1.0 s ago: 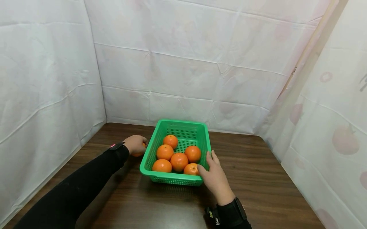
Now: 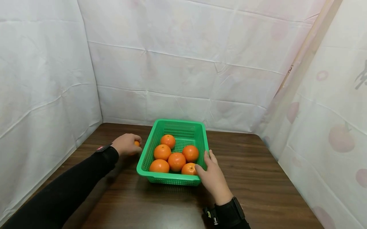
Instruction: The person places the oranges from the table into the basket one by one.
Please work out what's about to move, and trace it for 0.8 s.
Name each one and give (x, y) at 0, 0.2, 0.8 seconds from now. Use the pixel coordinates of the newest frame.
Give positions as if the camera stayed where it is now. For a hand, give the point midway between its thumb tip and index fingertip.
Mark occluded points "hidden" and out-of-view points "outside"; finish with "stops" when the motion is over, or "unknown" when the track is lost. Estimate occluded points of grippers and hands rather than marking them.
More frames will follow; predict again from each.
orange: (135, 145) (134, 143) (135, 138)
left hand: (138, 149) (138, 145) (137, 140)

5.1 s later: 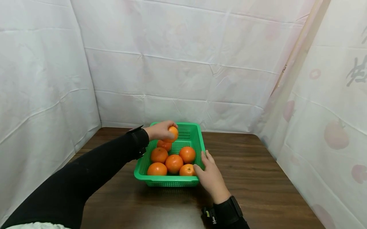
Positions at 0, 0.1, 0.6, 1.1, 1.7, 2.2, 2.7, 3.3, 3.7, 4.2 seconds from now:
orange: hidden (173, 134) (177, 135) (177, 140) (175, 146) stops

